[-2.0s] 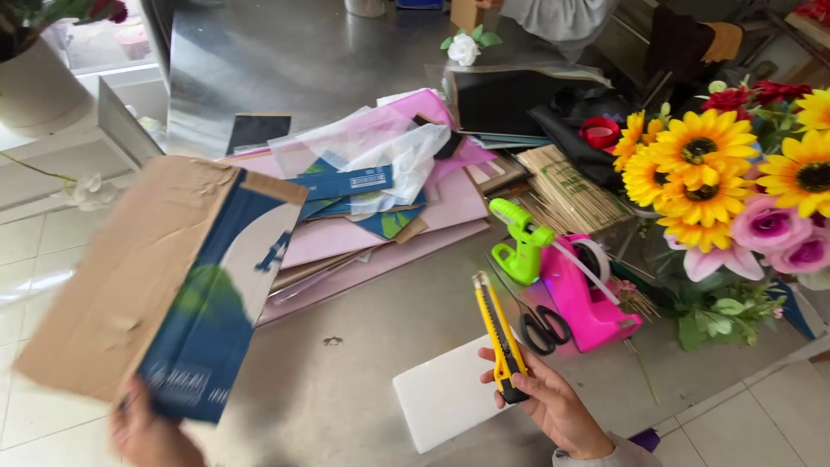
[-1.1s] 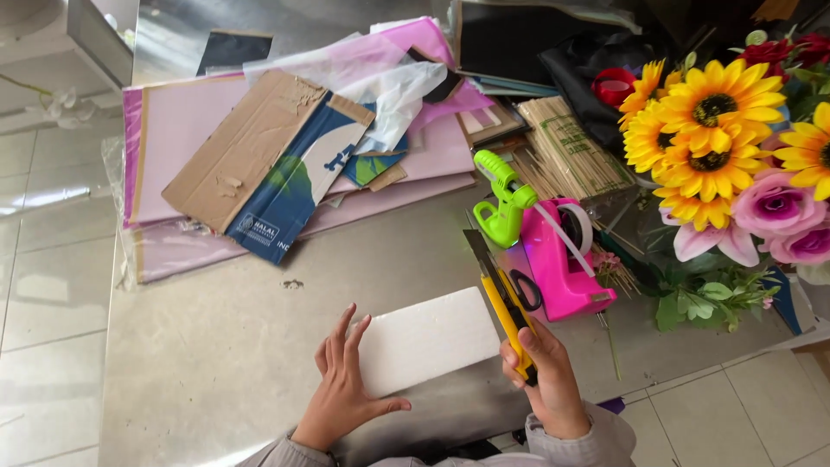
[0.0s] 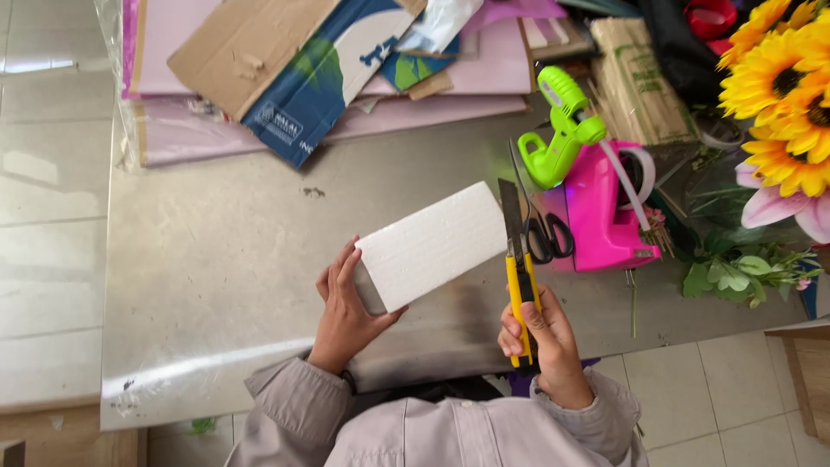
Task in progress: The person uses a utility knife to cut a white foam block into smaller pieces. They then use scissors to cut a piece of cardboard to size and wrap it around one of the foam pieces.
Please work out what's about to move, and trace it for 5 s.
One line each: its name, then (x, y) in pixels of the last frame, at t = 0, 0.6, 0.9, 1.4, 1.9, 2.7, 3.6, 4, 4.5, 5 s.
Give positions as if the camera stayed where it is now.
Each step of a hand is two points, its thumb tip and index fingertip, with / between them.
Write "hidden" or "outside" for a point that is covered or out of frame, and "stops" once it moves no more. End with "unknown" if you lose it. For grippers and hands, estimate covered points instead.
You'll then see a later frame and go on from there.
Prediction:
yellow utility knife: (520, 279) (488, 275) (465, 281) (462, 278) (460, 278) (456, 272) (448, 267) (444, 259) (446, 250) (446, 249)
left hand: (405, 306)/(358, 254) (403, 302)/(359, 250) (407, 304)/(360, 247) (407, 306)/(361, 249) (408, 308)/(363, 250) (440, 291)/(401, 215) (437, 288)/(402, 216) stops
right hand: (524, 307)/(511, 298) (488, 310)/(495, 267) (468, 304)/(465, 262) (460, 300)/(460, 255) (462, 304)/(460, 259) (461, 304)/(457, 260) (450, 293)/(445, 246) (449, 282)/(443, 241) (450, 269)/(442, 239) (450, 262)/(445, 240)

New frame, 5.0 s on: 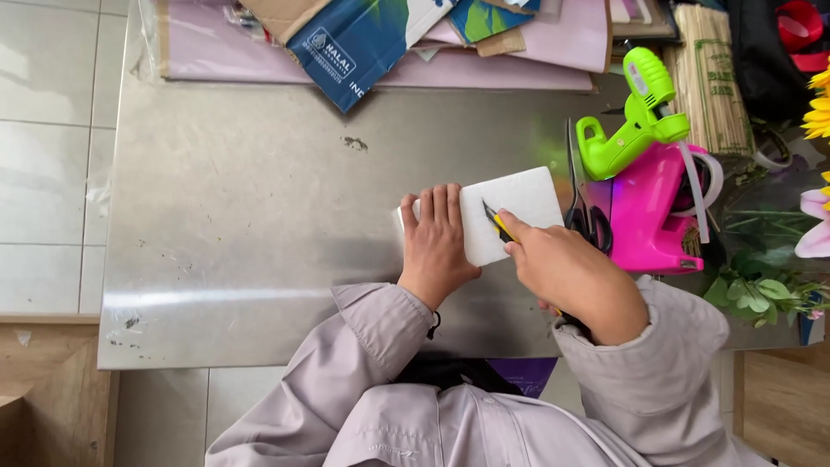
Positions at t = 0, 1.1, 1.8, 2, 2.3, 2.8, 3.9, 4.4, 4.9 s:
yellow utility knife: (504, 231) (524, 256) (533, 273) (529, 271) (529, 282) (575, 312) (619, 261) (542, 198) (542, 198)
white foam block: (481, 218) (480, 215) (481, 212) (479, 211) (480, 212) (481, 213) (516, 242) (529, 251) (559, 275)
left hand: (467, 267)/(453, 190) (476, 261)/(491, 184) (477, 264)/(495, 188) (475, 263)/(494, 187) (475, 261)/(494, 186) (468, 259)/(488, 182) (495, 295)/(447, 211) (472, 291)/(504, 203) (497, 281)/(480, 234)
right hand: (512, 247)/(501, 221) (541, 274)/(515, 248) (547, 298)/(525, 255) (546, 299)/(524, 261) (541, 305)/(522, 262) (601, 359)/(571, 304) (599, 291)/(620, 263) (670, 274)/(616, 234) (626, 303)/(611, 265)

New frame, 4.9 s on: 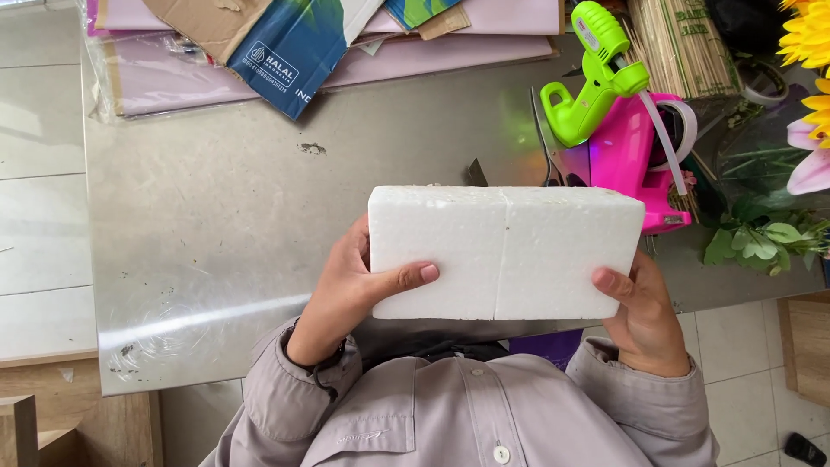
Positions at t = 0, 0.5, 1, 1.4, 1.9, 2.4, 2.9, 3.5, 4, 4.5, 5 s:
yellow utility knife: (477, 175) (477, 175) (477, 175) (477, 175) (477, 175) (477, 175) (477, 175) (477, 175) (477, 175) (548, 249) (457, 240)
white foam block: (503, 253) (506, 255) (507, 260) (506, 263) (503, 272) (485, 231) (462, 226) (462, 226) (446, 228) (429, 227) (416, 221)
square white foam piece: hidden hidden hidden hidden hidden (337, 230) (394, 232) (740, 249) (713, 245) stops
left hand: (436, 268)/(425, 222) (435, 270)/(423, 223) (435, 272)/(426, 226) (431, 271)/(430, 229) (415, 270)/(430, 233) (357, 241)/(326, 220) (400, 252)/(390, 220) (409, 294)/(354, 194) (435, 280)/(369, 198) (434, 280)/(380, 215) (436, 271)/(369, 204)
right hand: (597, 271)/(583, 234) (603, 275)/(591, 230) (609, 275)/(595, 230) (617, 276)/(592, 228) (625, 274)/(589, 234) (506, 235)/(511, 205) (489, 258)/(486, 193) (735, 274)/outside (535, 273)/(554, 243) (558, 259)/(532, 248) (492, 275)/(498, 235)

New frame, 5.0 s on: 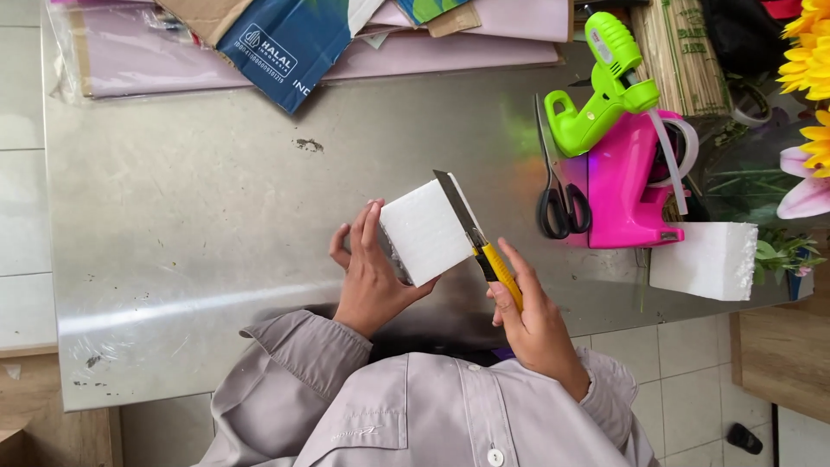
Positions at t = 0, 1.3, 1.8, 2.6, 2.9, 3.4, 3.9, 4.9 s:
yellow utility knife: (490, 259) (450, 259) (446, 257) (448, 253) (447, 257) (429, 265) (414, 258) (435, 282)
left hand: (439, 277)/(376, 208) (441, 274)/(373, 202) (439, 273)/(372, 204) (438, 272)/(371, 202) (435, 269)/(366, 200) (423, 252)/(368, 206) (427, 256)/(409, 207) (422, 255)/(422, 205)
right hand: (500, 286)/(506, 244) (470, 295)/(461, 254) (468, 295)/(459, 253) (468, 292)/(456, 251) (474, 295)/(455, 250) (480, 286)/(458, 238) (472, 270)/(449, 227) (502, 307)/(478, 258)

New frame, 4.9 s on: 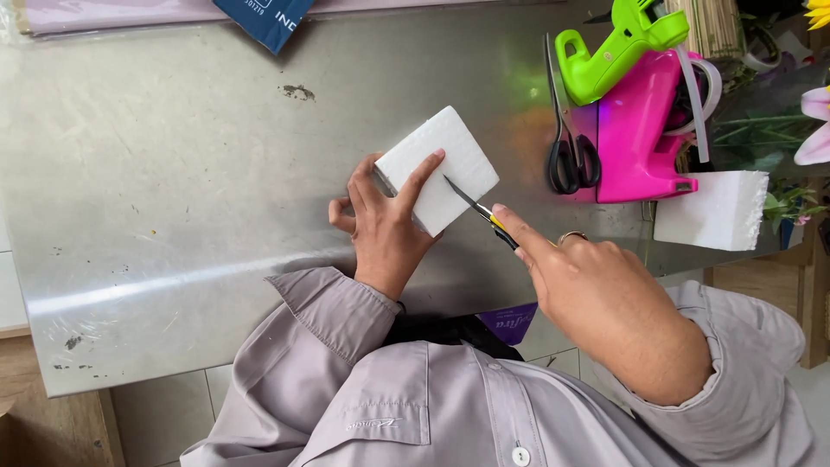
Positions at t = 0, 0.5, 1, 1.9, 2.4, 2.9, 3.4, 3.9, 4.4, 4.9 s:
yellow utility knife: (502, 228) (494, 224) (494, 230) (508, 244) (506, 250) (512, 258) (516, 266) (565, 276) (539, 204) (569, 211)
white foam block: (437, 170) (438, 170) (436, 170) (439, 169) (440, 169) (441, 171) (442, 172) (445, 172) (446, 173) (520, 196)
left hand: (435, 211)/(437, 155) (436, 207)/(436, 154) (426, 219)/(435, 154) (472, 111)/(471, 67) (472, 110)/(470, 69) (473, 112)/(472, 74) (474, 113)/(473, 77) (475, 113)/(470, 63) (442, 237)/(403, 157) (549, 284)/(426, 138)
right hand: (528, 262)/(501, 211) (516, 250)/(490, 204) (516, 258)/(493, 212) (530, 280)/(504, 226) (534, 286)/(502, 233) (544, 298)/(507, 242) (562, 313)/(509, 250) (577, 320)/(563, 261) (522, 241)/(533, 200) (579, 224)/(571, 157)

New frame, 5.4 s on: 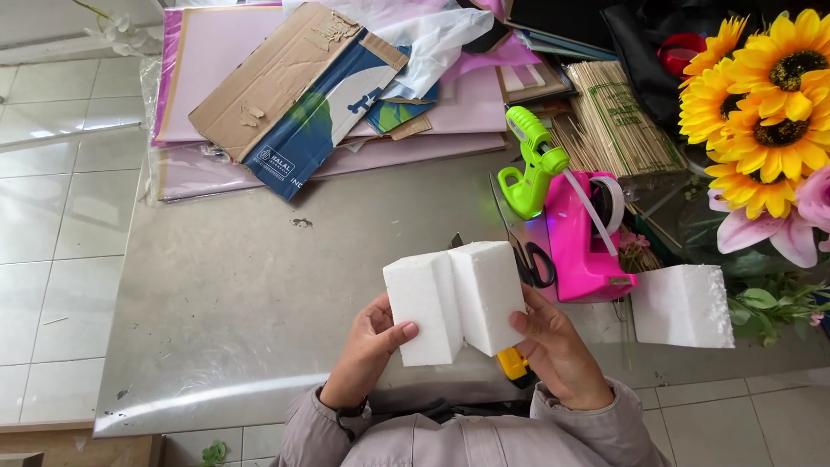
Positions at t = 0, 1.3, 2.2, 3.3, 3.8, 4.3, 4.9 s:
blue and brown cardboard piece: (298, 100) (298, 100) (298, 100) (298, 100) (298, 100) (297, 90) (195, 140)
white foam block: (421, 309) (332, 295) (359, 276) stops
small white foam piece: (490, 296) (407, 272) (565, 265) (758, 283) (740, 291) stops
left hand: (416, 324)/(425, 293) (322, 301)/(340, 282) (374, 302)/(345, 261) (365, 300)/(317, 243) (308, 232)/(296, 212) (302, 175)/(286, 144) (35, 172)/(41, 162)
right hand: (515, 315)/(499, 279) (417, 297)/(412, 262) (546, 303)/(621, 275) (711, 307)/(821, 305) (715, 336)/outside (791, 349)/(799, 400) (379, 307)/(370, 246)

